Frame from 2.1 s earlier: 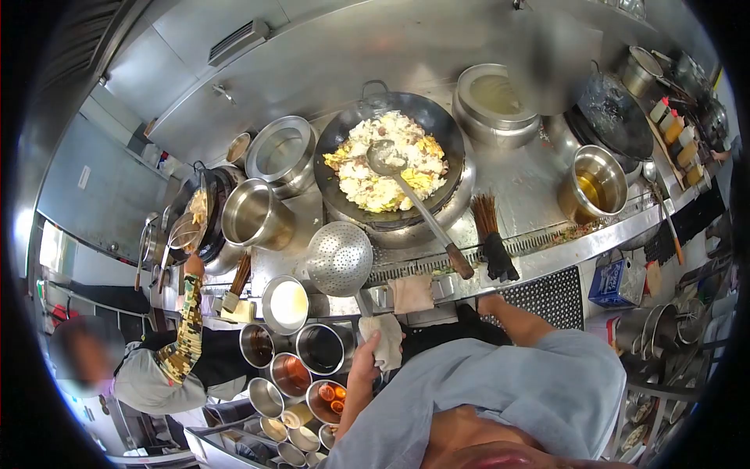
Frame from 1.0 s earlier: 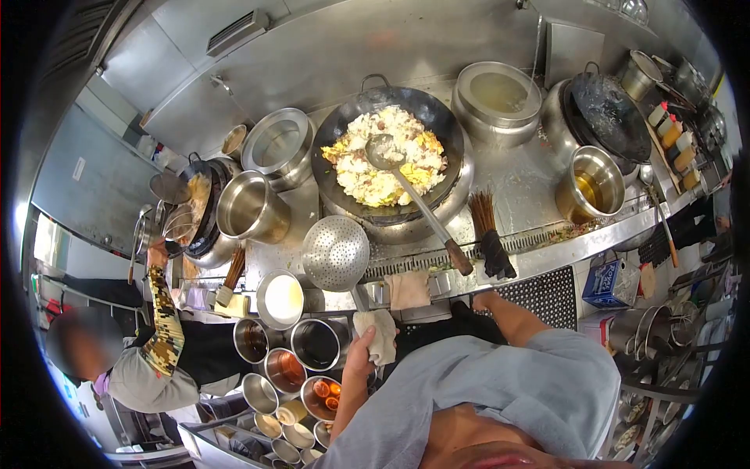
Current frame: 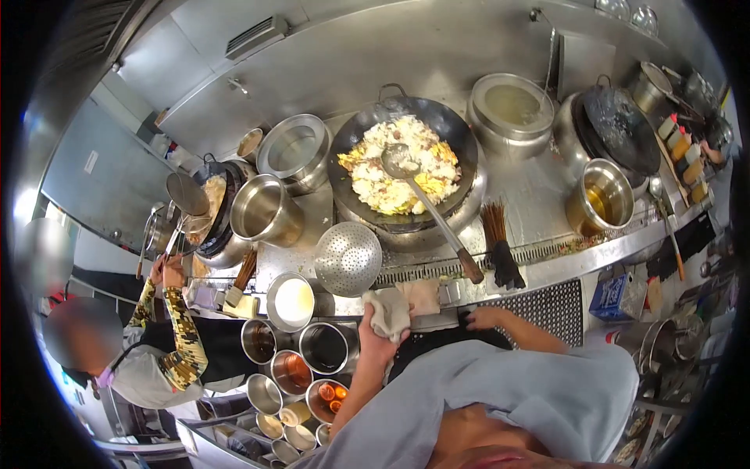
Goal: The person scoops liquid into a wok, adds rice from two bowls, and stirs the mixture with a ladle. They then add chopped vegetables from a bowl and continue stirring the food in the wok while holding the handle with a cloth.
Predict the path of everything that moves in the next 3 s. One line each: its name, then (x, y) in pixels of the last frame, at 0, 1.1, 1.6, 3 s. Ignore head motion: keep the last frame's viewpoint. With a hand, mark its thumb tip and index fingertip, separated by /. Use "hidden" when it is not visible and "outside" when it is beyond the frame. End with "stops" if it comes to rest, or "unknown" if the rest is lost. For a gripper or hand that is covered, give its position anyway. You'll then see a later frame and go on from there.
large black wok with fried rice: (402, 162) (391, 206) (395, 189) (397, 164)
metal ladle with dark wooden handle: (431, 210) (416, 108) (414, 122) (436, 87)
off-white cloth: (389, 312) (406, 291) (405, 267) (388, 227)
left hand: (367, 300)/(391, 292) (401, 269)/(402, 259) (402, 243)/(402, 241) (393, 221)/(393, 220)
right hand: (471, 326)/(470, 321) (389, 23)/(390, 22) (380, 71)/(381, 66) (434, 11)/(434, 6)

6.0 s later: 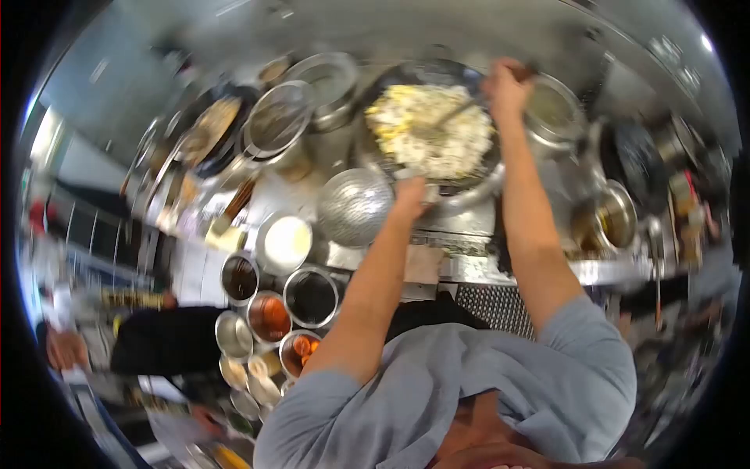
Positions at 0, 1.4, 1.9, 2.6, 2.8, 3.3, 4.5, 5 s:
large black wok with fried rice: (429, 127) (436, 149) (434, 127) (455, 125) (455, 126) (493, 121) (447, 123) (453, 125)
metal ladle with dark wooden handle: (468, 106) (511, 108) (526, 37) (487, 186) (487, 186) (487, 186) (480, 190) (462, 149)
off-white cloth: (417, 185) (422, 201) (411, 182) (411, 190) (403, 192) hidden (396, 189) (423, 193)
left hand: (424, 178)/(428, 178) (424, 189)/(430, 190) (416, 177)/(415, 177) (415, 178)/(420, 177) (408, 181)/(409, 178) (471, 194)/(463, 165) (402, 180)/(407, 182) (424, 178)/(429, 179)
right hand: (497, 67)/(498, 65) (538, 12)/(536, 8) outside (549, 202)/(548, 190) (593, 138)/(592, 139) (594, 86)/(592, 83) (494, 243)/(499, 215) (468, 150)/(471, 145)

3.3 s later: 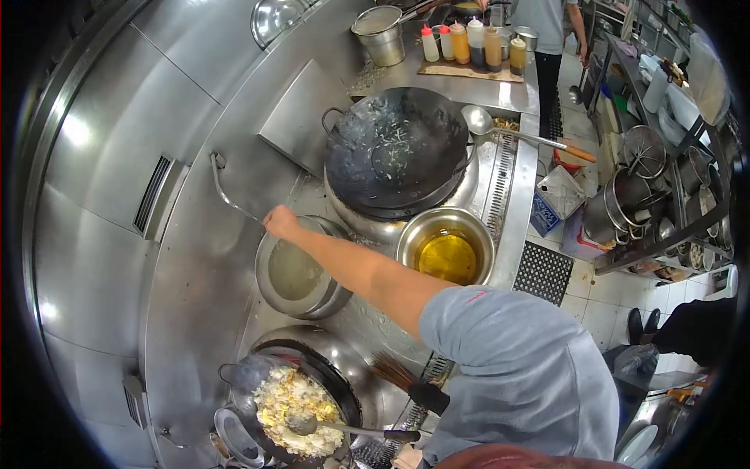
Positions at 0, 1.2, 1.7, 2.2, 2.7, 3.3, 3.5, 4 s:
large black wok with fried rice: (293, 406) (293, 406) (294, 424) outside (309, 448) (307, 464) (301, 453) (288, 437)
metal ladle with dark wooden handle: (354, 430) (354, 440) outside (276, 448) outside outside outside (221, 466)
off-white cloth: hidden (341, 461) (349, 454) outside (358, 461) outside (352, 468) (337, 457)
left hand: (353, 463)/(327, 460) (335, 456)/(338, 450) (336, 452)/(338, 448) outside (360, 459)/(359, 454) outside (350, 465)/(347, 462) (335, 457)/(333, 453)
right hand: (268, 226)/(265, 224) (399, 461)/(375, 458) outside (229, 462)/(223, 460) outside unknown

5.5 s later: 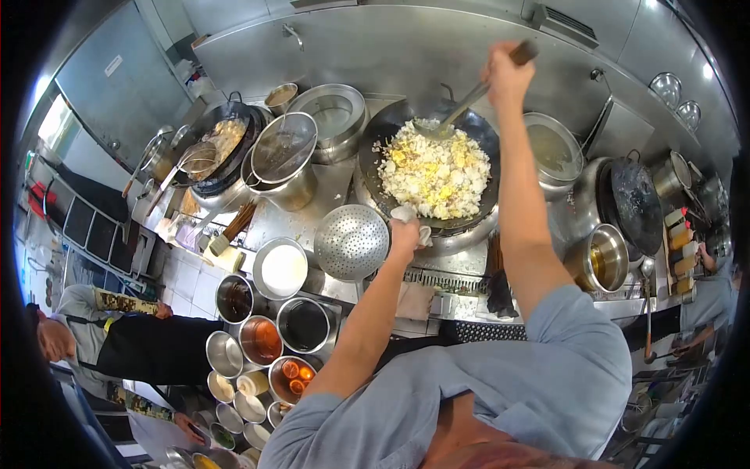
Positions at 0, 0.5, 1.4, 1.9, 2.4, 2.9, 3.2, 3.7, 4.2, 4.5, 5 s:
large black wok with fried rice: (429, 163) (429, 164) (430, 163) (433, 165) (437, 164) (437, 162) (439, 162) (435, 162) (433, 184) (427, 184) (431, 193)
metal ladle with dark wooden handle: (471, 98) (458, 111) (469, 139) (463, 134) (488, 146) (495, 148) (511, 166) (476, 151) (469, 156) (462, 169) (488, 176)
off-white cloth: (410, 220) (411, 222) (411, 224) (410, 224) (412, 224) (412, 225) (412, 225) (414, 225) (408, 256) (411, 237) (412, 252)
left hand: (417, 216)/(410, 215) (418, 219)/(409, 217) (418, 219)/(403, 219) (418, 219)/(408, 223) (419, 220)/(414, 221) (416, 220)/(412, 220) (417, 219)/(420, 222) (421, 226)/(423, 223) (413, 261)/(413, 255) (414, 257)/(411, 245) (418, 245)/(421, 245)
right hand: (483, 54)/(482, 54) (466, 55)/(465, 54) (463, 83)/(462, 82) (457, 93)/(455, 94) (509, 98)/(508, 97) (497, 103)/(496, 102) (522, 114)/(522, 110) (517, 112)/(518, 110) (498, 91)/(498, 90) (485, 88)/(488, 88) (508, 78)/(512, 74)

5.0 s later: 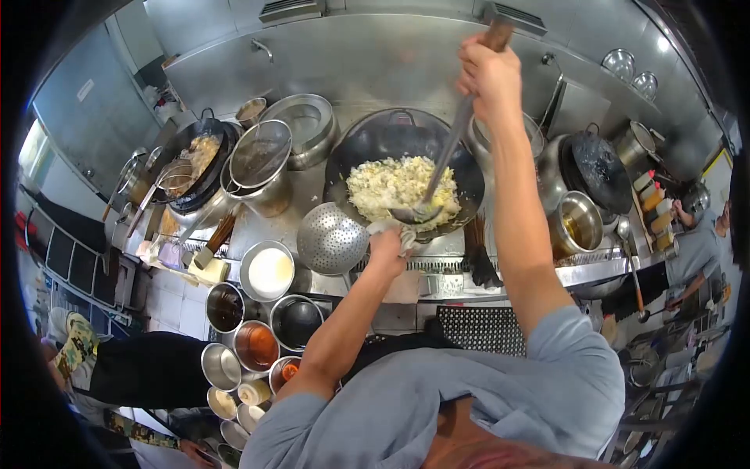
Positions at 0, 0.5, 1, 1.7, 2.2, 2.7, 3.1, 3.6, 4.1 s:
large black wok with fried rice: (404, 175) (406, 175) (403, 166) (398, 153) stops
metal ladle with dark wooden handle: (454, 136) (453, 132) (456, 102) (419, 120) (443, 123) (447, 121) (431, 133) (405, 100) (392, 101)
off-white cloth: (394, 232) (388, 231) (385, 225) (384, 206) stops
left hand: (399, 224)/(401, 225) (394, 231)/(396, 230) (391, 220)/(389, 217) (391, 202)/(387, 202) (385, 206)/(381, 205) (390, 201)/(389, 203) (391, 204)/(379, 206) (391, 207)/(377, 210) (394, 204)/(385, 207)
right hand: (459, 56)/(462, 52) (474, 58)/(475, 52) (475, 42)/(476, 42) (443, 90)/(444, 92) (444, 82)/(443, 82) (453, 78)/(453, 80) (435, 89)/(435, 87) (390, 70)/(389, 70) (375, 59)/(375, 61)

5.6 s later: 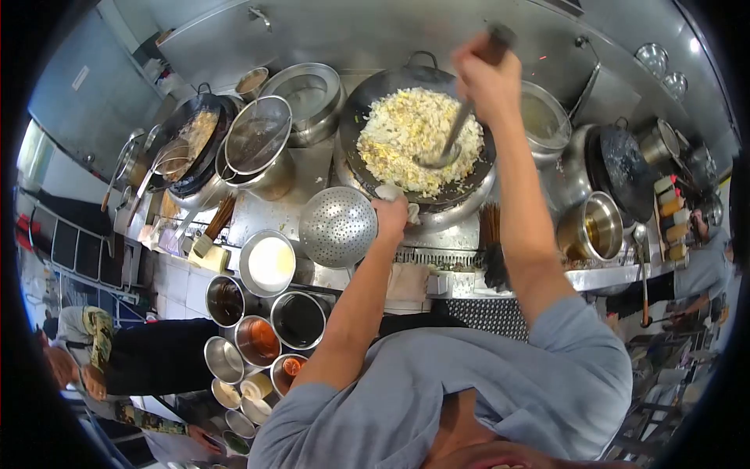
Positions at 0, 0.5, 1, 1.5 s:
metal ladle with dark wooden handle: (462, 114) (460, 100) (493, 133) (483, 142)
left hand: (404, 196)/(389, 199) (404, 202)/(402, 203) (406, 197)/(393, 195) (406, 207)/(409, 205)
right hand: (458, 67)/(458, 65) (467, 39)/(468, 38) (542, 102)/(545, 102) (514, 88)/(514, 89)

